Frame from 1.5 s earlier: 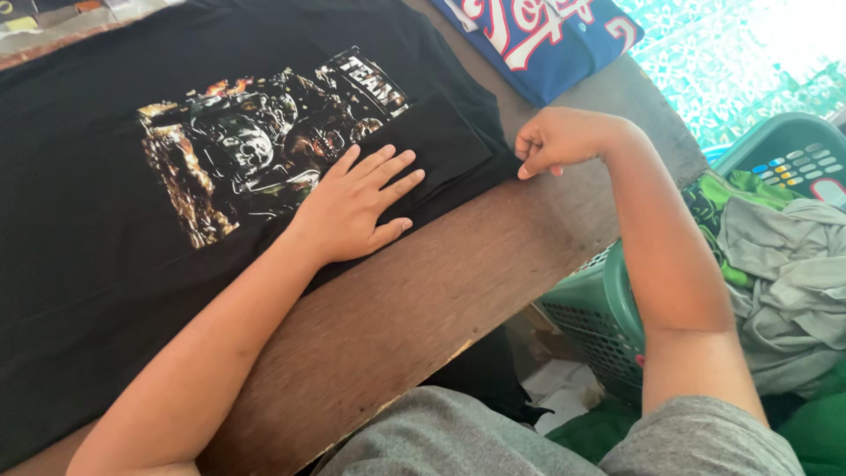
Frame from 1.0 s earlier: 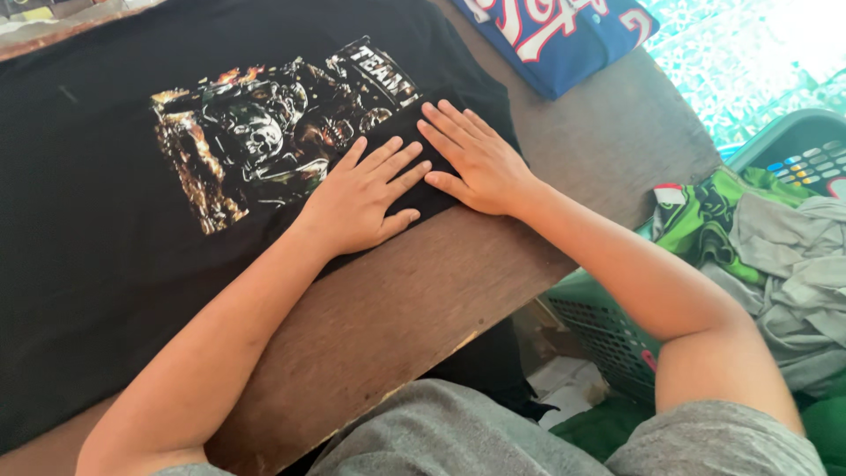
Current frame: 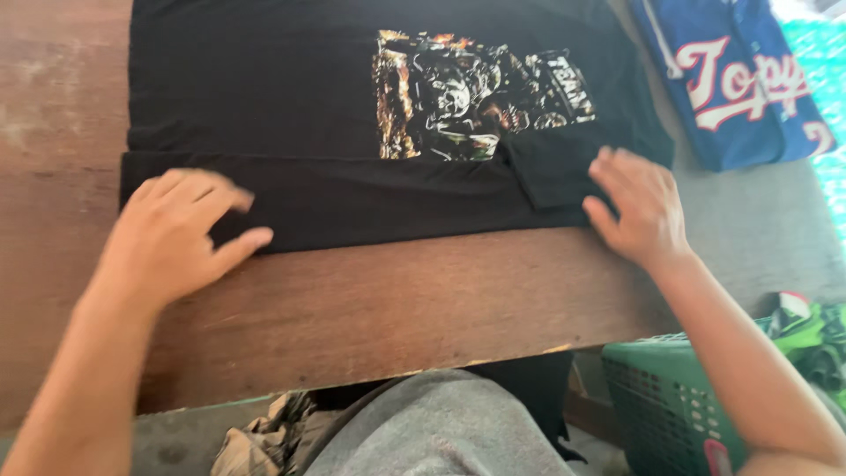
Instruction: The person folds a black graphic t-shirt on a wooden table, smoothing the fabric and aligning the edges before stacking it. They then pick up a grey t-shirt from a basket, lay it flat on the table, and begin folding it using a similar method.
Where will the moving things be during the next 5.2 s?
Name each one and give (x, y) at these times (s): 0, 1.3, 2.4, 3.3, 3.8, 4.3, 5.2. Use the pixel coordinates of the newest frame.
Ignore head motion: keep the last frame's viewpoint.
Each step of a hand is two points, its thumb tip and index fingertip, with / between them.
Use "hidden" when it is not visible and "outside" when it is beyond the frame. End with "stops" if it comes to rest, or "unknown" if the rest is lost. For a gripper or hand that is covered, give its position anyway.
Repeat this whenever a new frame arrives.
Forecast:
black graphic t-shirt: (403, 106) (397, 148) (399, 149) (407, 146) (397, 137) (397, 137) (385, 138)
left hand: (253, 237)/(231, 204) (411, 252)/(415, 241) (411, 257)/(428, 227) (242, 263)/(218, 196) (328, 201)/(296, 124) (604, 71)/(613, 33) (589, 75)/(615, 39)
right hand: (588, 206)/(594, 172) (458, 248)/(448, 234) (457, 251)/(448, 231) (460, 265)/(443, 238) (571, 161)/(563, 147) (648, 67)/(649, 56) (642, 64)/(647, 50)

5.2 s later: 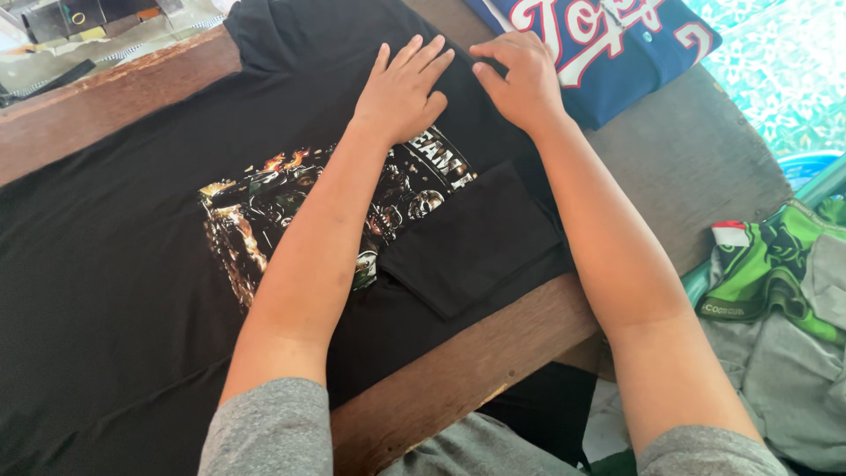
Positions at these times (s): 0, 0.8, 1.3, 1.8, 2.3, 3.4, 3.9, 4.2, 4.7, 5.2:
black graphic t-shirt: (245, 251) (242, 247) (245, 246) (274, 261) (279, 265) (281, 288) (276, 289) (276, 286) (276, 286) (264, 299)
left hand: (437, 96)/(448, 50) (444, 99)/(421, 26) (430, 67)/(420, 9) (270, 119)/(271, 78) (52, 186)/(55, 163) outside outside outside outside (105, 295)/(87, 280)
right hand: (480, 67)/(479, 52) (468, 21)/(479, 23) (441, 61)/(436, 34) (423, 94)/(428, 51) (413, 24)/(422, 6) (477, 125)/(489, 107) (455, 177)/(472, 147) (455, 178)/(472, 151) (456, 176)/(469, 150) (459, 113)/(473, 103)

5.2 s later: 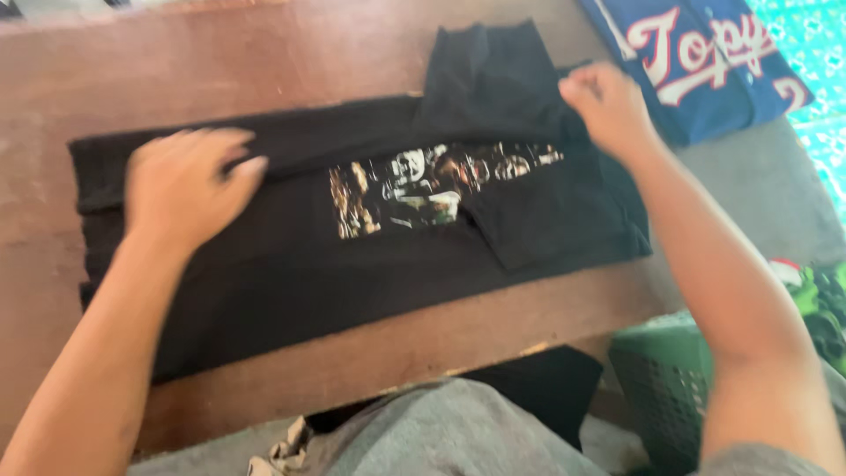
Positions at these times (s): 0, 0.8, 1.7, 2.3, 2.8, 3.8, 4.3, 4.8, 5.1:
black graphic t-shirt: (357, 212) (368, 213) (356, 210) (362, 218) (361, 213) (363, 215) (364, 214) (364, 210) (379, 209)
left hand: (254, 163)/(241, 147) (473, 123)/(453, 87) (457, 124)/(443, 106) (467, 128)/(450, 102) (470, 136)/(458, 105) (463, 136)/(455, 104) (396, 149)/(378, 100) (178, 163)/(127, 129) (292, 181)/(264, 128)
right hand: (566, 88)/(575, 85) (588, 89)/(606, 73) (552, 87)/(571, 94) (605, 61)/(608, 72) (594, 75)/(603, 57) (583, 91)/(585, 74) (583, 92)/(573, 71) (580, 92)/(573, 73) (506, 134)/(504, 98)

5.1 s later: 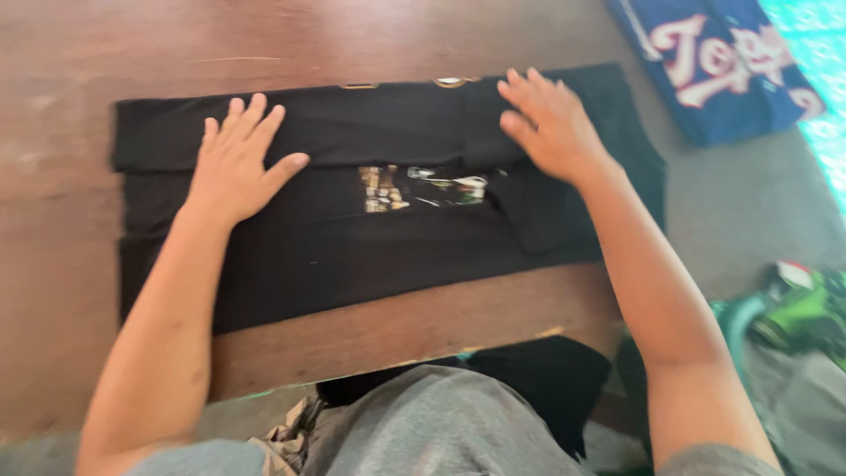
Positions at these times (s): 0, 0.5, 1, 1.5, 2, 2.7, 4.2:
black graphic t-shirt: (383, 192) (357, 200) (358, 198) (363, 201) (361, 199) (363, 191) (366, 193)
left hand: (301, 160)/(276, 107) (126, 193)/(121, 175) (126, 203)/(120, 202) (93, 118)/(96, 107) (92, 116)/(93, 109) (244, 170)/(228, 124) (241, 175)/(231, 125)
right hand: (509, 125)/(508, 91) (424, 169)/(422, 141) (395, 173)/(396, 166) (396, 178)/(393, 169) (394, 178)/(395, 169) (389, 128)/(383, 113) (392, 105)/(393, 91)

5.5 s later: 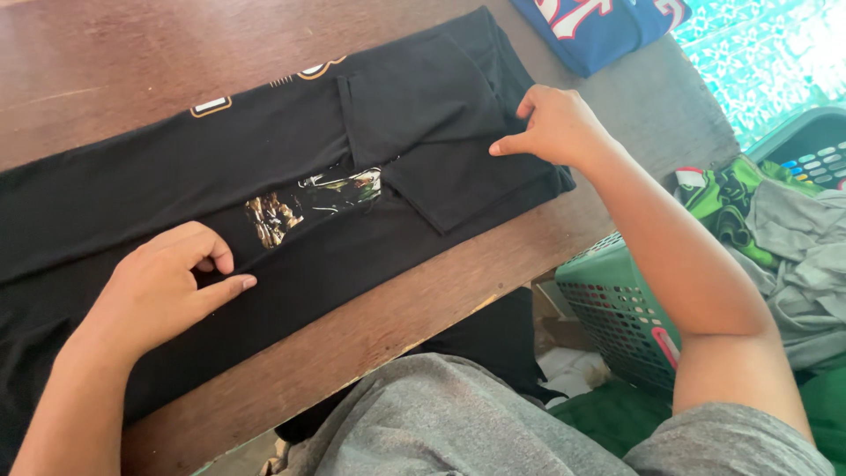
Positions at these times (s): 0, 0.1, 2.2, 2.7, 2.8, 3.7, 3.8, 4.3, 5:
left hand: (250, 282)/(221, 267) (251, 281)/(220, 269) (127, 273)/(78, 274) (490, 100)/(469, 85) (487, 96)/(469, 77) (453, 86)/(424, 95) (455, 102)/(425, 97) (441, 92)/(421, 70) (438, 91)/(417, 65)
right hand: (498, 152)/(528, 116) (497, 154)/(528, 117) (561, 79)/(561, 48) (553, 174)/(551, 145) (557, 172)/(554, 139) (557, 171)/(558, 158) (558, 172)/(558, 157) (560, 151)/(563, 139) (558, 152)/(561, 142)

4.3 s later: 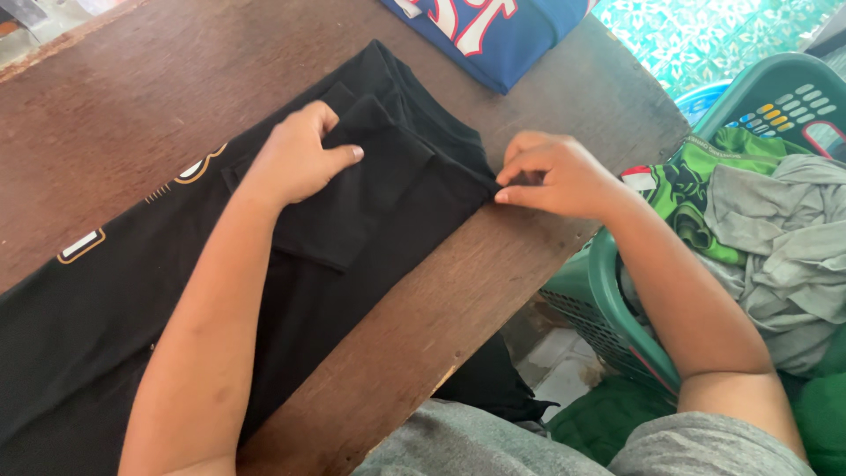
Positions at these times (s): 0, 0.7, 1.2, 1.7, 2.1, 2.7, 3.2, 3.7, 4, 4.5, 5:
black graphic t-shirt: (178, 328) (173, 330) (172, 333) (179, 320) (159, 342) (154, 346) (158, 343) (155, 328) (159, 331) (154, 344) (152, 334)
left hand: (358, 149)/(333, 127) (355, 148)/(327, 121) (351, 148)/(322, 121) (382, 231)/(349, 206) (362, 254)/(349, 246) (373, 257)/(369, 197) (380, 265)/(369, 204) (36, 422)/(6, 412) (8, 442)/outside outside outside
right hand: (501, 199)/(502, 183) (500, 197)/(502, 182) (498, 191)/(503, 185) (451, 183)/(433, 163) (420, 178)/(420, 171) (532, 115)/(497, 87) (390, 225)/(365, 167) (387, 217)/(376, 173) (268, 263)/(263, 229) (249, 276)/(270, 235) (243, 258)/(241, 232)

